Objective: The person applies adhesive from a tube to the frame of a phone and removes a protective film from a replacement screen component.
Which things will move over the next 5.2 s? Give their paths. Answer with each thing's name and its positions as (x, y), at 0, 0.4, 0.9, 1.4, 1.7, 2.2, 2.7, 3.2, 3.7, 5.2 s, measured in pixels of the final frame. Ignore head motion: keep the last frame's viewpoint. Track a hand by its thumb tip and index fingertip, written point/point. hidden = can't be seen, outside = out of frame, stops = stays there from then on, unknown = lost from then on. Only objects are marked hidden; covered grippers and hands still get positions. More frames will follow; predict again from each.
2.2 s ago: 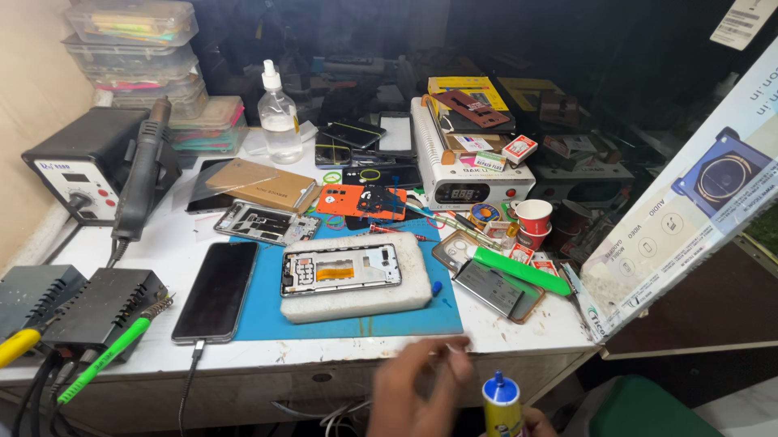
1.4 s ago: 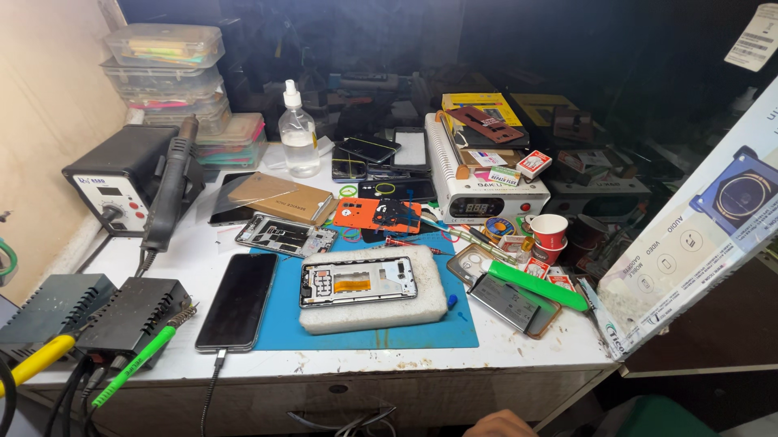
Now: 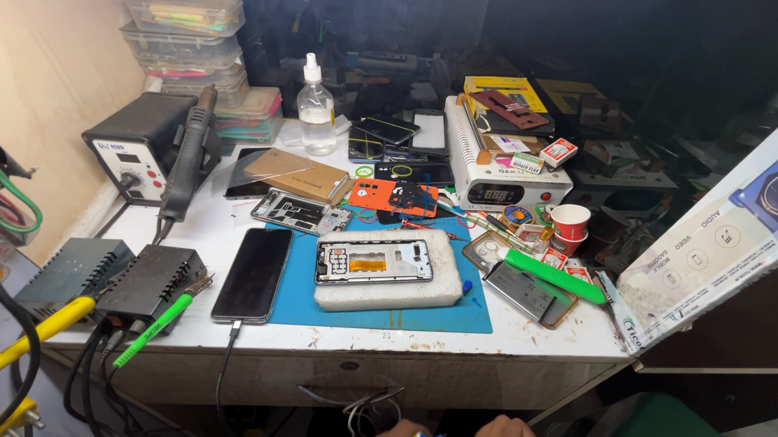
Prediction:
yellow T7000 adhesive tube: (419, 433) (410, 426) (425, 435) (422, 431) (419, 430) (409, 422) (404, 425) (393, 429) (388, 412) hidden
left hand: (434, 434)/(425, 408) (444, 433)/(428, 399) outside/(438, 401) (422, 435)/(404, 385) (412, 436)/(404, 386) (401, 429)/(396, 380) (424, 428)/(396, 378) (434, 435)/(414, 390) (391, 421)/(380, 363) unknown
right hand: (463, 426)/(466, 419) (468, 435)/(470, 420) (477, 414)/(482, 398) (451, 403)/(458, 391) (445, 401)/(457, 394) (435, 396)/(446, 393) (495, 393)/(488, 408) (439, 393)/(445, 370) (424, 389)/(428, 374) (431, 404)/(436, 410)

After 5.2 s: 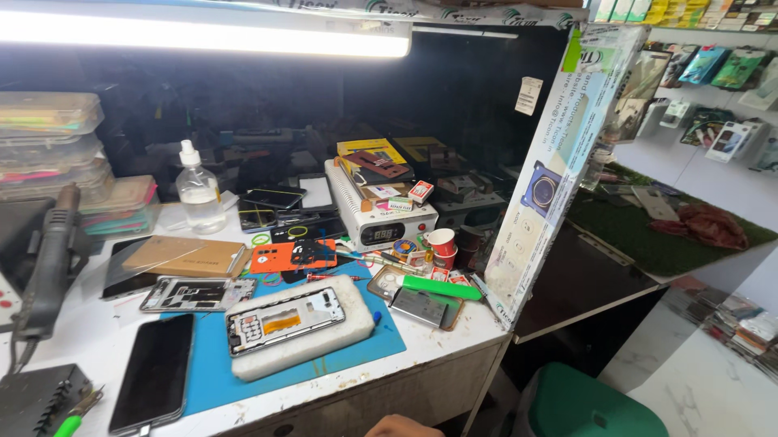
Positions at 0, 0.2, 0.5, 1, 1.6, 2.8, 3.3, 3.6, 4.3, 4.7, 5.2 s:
yellow T7000 adhesive tube: hidden hidden outside (266, 436) (283, 398) (298, 389) (296, 406) (303, 414) (315, 421) (309, 419) (299, 327)
right hand: outside (376, 435)/outside outside/(361, 427) (338, 384)/(336, 369) (322, 371)/(316, 352) (321, 356)/(330, 341) (349, 349)/(345, 346) (388, 328)/(383, 344) (327, 360)/(322, 345) (324, 366)/(334, 352) (329, 339)/(310, 337)

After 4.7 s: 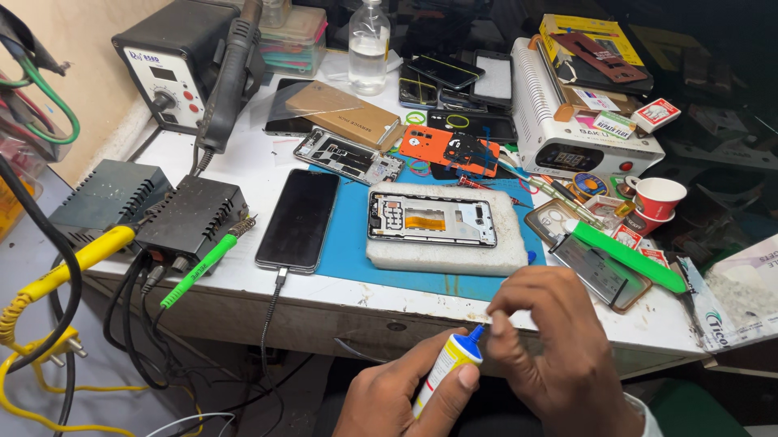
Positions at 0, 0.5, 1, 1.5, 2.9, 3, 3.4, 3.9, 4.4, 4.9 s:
yellow T7000 adhesive tube: (445, 374) (459, 257) (484, 143) (516, 142) (523, 153) (528, 152) (516, 159) (519, 158) stops
open phone frame with orange flex cable: (432, 220) (432, 220) (432, 220) (432, 220) (447, 220) (448, 218) (456, 219) (479, 208) (497, 194) (489, 192)
left hand: (468, 369)/(465, 332) (429, 225)/(462, 210) (322, 313)/(298, 259) (345, 331)/(307, 273) (419, 227)/(365, 221) (419, 224)/(366, 217) (424, 216)/(372, 216) (416, 189)/(410, 180) (441, 164)/(440, 137) (397, 187)/(427, 141)
right hand: (486, 326)/(502, 312) (487, 283)/(457, 265) (508, 154)/(489, 143) (536, 154)/(521, 140) (546, 154)/(531, 151) (548, 155)/(533, 151) (542, 162)/(527, 152) stops

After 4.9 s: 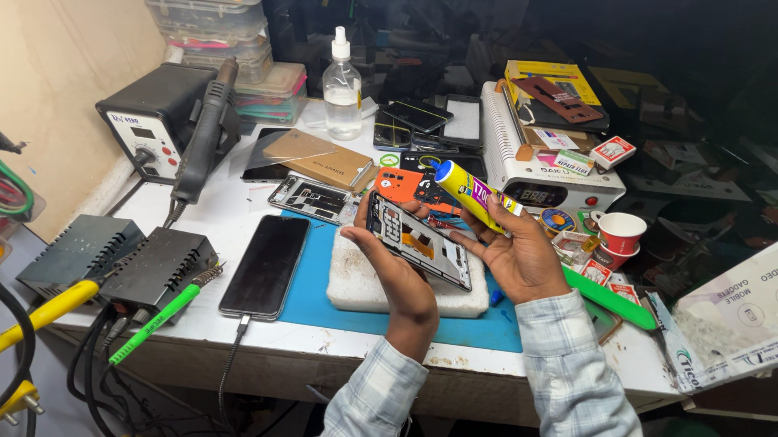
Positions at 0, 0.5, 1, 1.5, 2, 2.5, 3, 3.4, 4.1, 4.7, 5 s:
yellow T7000 adhesive tube: (475, 195) (483, 195) (491, 187) (497, 186) (524, 180) (558, 181) (501, 205) (488, 214) stops
open phone frame with orange flex cable: (419, 242) (394, 241) (389, 246) (414, 254) (426, 267) stops
small blue tube cap: (495, 297) (495, 297) (495, 297) (495, 297) (495, 297) (457, 263) (411, 222) stops
left hand: (344, 235)/(378, 189) (307, 232)/(347, 191) (314, 207)/(382, 188) (333, 222)/(350, 199) (450, 268)/(429, 235) (506, 309)/(509, 300) (400, 218)/(417, 218) (395, 216)/(408, 219) stops
right hand: (496, 203)/(481, 197) (503, 201)/(488, 193) (517, 195)/(505, 191) (524, 194)/(511, 189) (549, 191)/(531, 183) (581, 194)/(561, 183) (531, 199)/(510, 192) (515, 206)/(497, 197) stops

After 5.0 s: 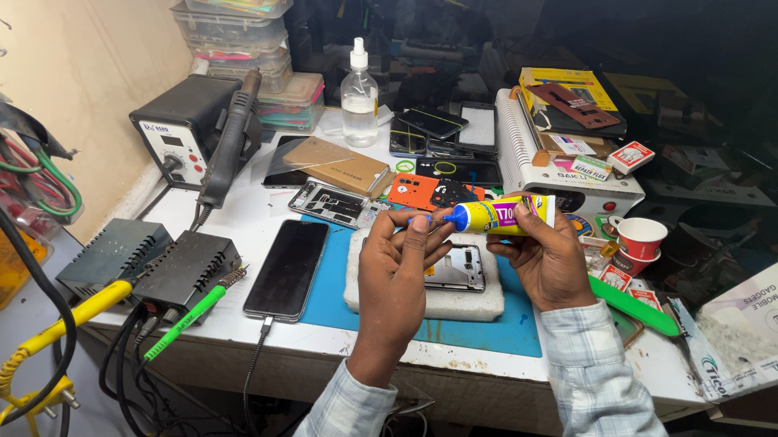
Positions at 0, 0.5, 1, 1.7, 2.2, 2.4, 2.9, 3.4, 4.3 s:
yellow T7000 adhesive tube: (502, 216) (501, 216) (501, 216) (488, 220) (559, 240) (540, 295) (504, 289) stops
small blue tube cap: (432, 220) (430, 220) (438, 220) (422, 226) (500, 205) (497, 256) (492, 249) stops
copper-backed replacement screen: (574, 106) (574, 106) (574, 106) (574, 106) (574, 106) (574, 106) (574, 106) (552, 96) (559, 96)
left hand: (418, 218)/(429, 221) (415, 217)/(427, 221) (414, 219)/(424, 224) (426, 221)/(433, 224) (337, 236)/(343, 229) (328, 241)/(339, 238) (329, 240)/(344, 244) (335, 243)/(347, 251) (338, 255)/(350, 265)
right hand: (526, 206)/(510, 197) (526, 206)/(510, 197) (523, 207)/(507, 198) (512, 208)/(499, 200) (574, 246)/(582, 227) (552, 299)/(569, 286) (506, 295)/(528, 280) (557, 113)/(595, 85) (559, 120)/(596, 69)

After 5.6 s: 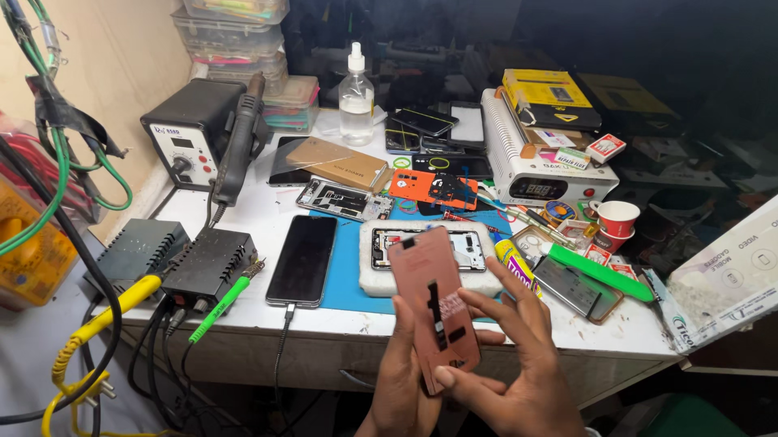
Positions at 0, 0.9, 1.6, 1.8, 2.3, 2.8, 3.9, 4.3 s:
copper-backed replacement screen: (434, 310) (463, 331) (473, 332) (473, 331) (466, 326) (463, 327) (447, 282) (437, 276)
left hand: (391, 303)/(466, 291) (483, 356)/(498, 332) (497, 384)/(502, 340) (495, 382)/(510, 355) (487, 355)/(507, 349) (479, 341)/(503, 344) (457, 297)/(466, 297) (439, 283)/(444, 284)
right hand: (445, 377)/(466, 297) (572, 368)/(502, 331) (497, 271)/(496, 252) (495, 266)/(495, 252) (476, 259)/(483, 247) (474, 263)/(480, 250) (473, 246)/(477, 232) (463, 222)/(471, 207)

